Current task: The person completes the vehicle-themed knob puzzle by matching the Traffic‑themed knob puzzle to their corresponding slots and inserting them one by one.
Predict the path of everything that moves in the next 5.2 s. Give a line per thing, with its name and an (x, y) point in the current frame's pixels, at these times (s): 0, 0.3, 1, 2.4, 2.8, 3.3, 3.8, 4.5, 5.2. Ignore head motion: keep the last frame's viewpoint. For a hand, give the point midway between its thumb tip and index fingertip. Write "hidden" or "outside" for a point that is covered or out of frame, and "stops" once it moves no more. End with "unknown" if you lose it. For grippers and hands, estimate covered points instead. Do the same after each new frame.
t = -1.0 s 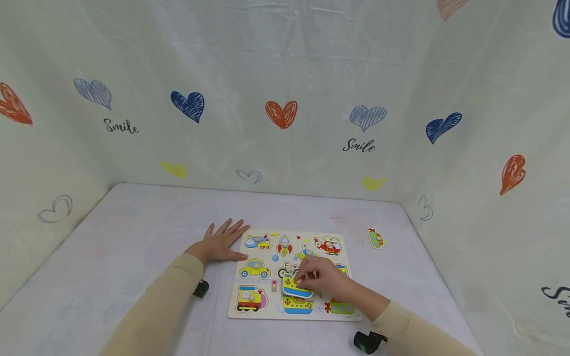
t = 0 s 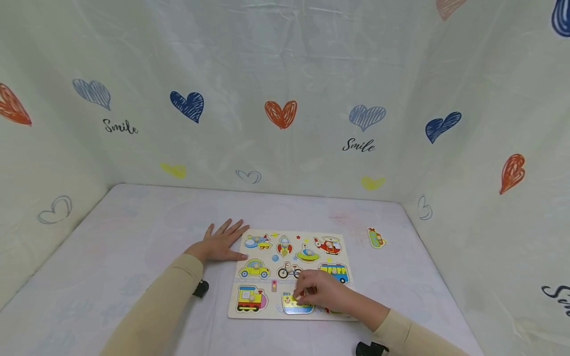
green submarine puzzle piece: (376, 238) (376, 238) (376, 238) (376, 238) (375, 238) (375, 238) (375, 238) (373, 239) (365, 249)
right hand: (291, 306) (291, 307) (293, 305) (368, 252) (378, 245) (379, 240) (377, 239) (375, 241) (366, 249)

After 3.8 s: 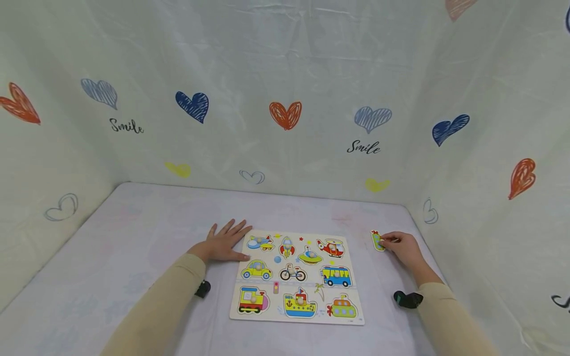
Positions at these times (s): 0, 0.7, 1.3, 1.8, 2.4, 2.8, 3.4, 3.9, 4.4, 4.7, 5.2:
green submarine puzzle piece: (379, 241) (377, 242) (369, 252) (360, 260) (351, 278) (348, 292) (346, 310) stops
right hand: (381, 243) (379, 244) (370, 252) (360, 258) (350, 277) (346, 293) (342, 310) stops

